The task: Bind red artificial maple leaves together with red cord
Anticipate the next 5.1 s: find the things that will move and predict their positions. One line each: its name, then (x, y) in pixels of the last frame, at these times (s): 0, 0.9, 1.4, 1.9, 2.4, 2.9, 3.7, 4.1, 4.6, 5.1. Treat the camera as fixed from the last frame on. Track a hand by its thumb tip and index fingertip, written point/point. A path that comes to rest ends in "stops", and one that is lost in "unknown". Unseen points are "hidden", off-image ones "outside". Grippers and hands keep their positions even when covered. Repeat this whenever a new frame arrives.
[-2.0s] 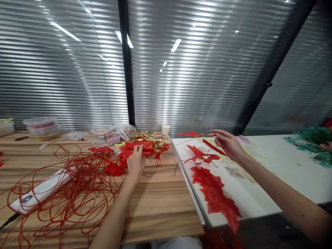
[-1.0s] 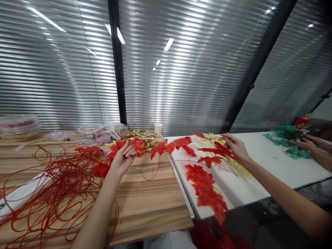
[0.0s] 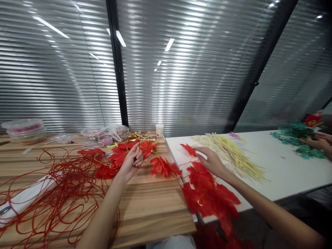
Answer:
red maple leaf garland on red cord: (184, 178) (179, 169) (178, 168) (178, 168) (178, 168) (178, 168) (188, 164) (190, 164) (182, 166) (181, 166)
left hand: (141, 149)/(142, 143) (140, 151)/(140, 149) (143, 151)/(144, 156) (152, 163)/(150, 160) (152, 162)/(150, 159) (150, 155)/(149, 152) (120, 143)/(119, 145) (109, 146)/(111, 147) (116, 146)/(119, 147) (109, 150)/(114, 150)
right hand: (198, 154)/(193, 149) (157, 160)/(154, 155) (157, 162)/(152, 155) (157, 162)/(151, 158) (156, 162)/(150, 161) (155, 165)/(149, 165) (181, 153)/(176, 149) (182, 153)/(177, 151) (153, 166)/(148, 158) (151, 169)/(147, 168)

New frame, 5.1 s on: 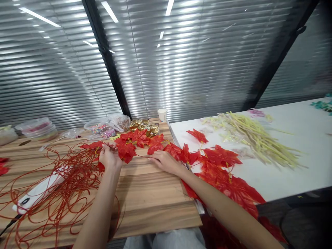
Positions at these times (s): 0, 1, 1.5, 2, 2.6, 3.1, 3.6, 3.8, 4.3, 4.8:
red maple leaf garland on red cord: (184, 155) (190, 150) stops
red artificial maple leaf: hidden hidden hidden hidden (125, 141) (121, 131) (85, 125) (93, 123) (144, 134) (150, 135)
left hand: (104, 144)/(109, 144) (141, 145)/(151, 150) (129, 148)/(131, 144) (129, 155)/(135, 149) (133, 148)/(133, 149) (121, 141)/(122, 140) (107, 138)/(104, 136) (110, 139)/(110, 137) (143, 145)/(143, 146) (151, 148)/(153, 148)
right hand: (151, 160)/(147, 159) (172, 148)/(165, 141) (167, 144)/(161, 140) (164, 147)/(161, 144) (164, 146)/(161, 145) (163, 147)/(160, 146) (165, 146)/(161, 146) (165, 147)/(161, 146) (163, 149)/(160, 148) (158, 149)/(159, 148)

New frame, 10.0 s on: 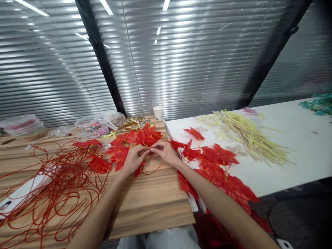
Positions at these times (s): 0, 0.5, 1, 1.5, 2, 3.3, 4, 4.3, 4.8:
left hand: (149, 151)/(150, 151) (150, 152)/(151, 152) (150, 153)/(151, 153) (151, 154)/(151, 155) (151, 154)/(151, 155) (151, 154)/(151, 156) (151, 154)/(149, 157) stops

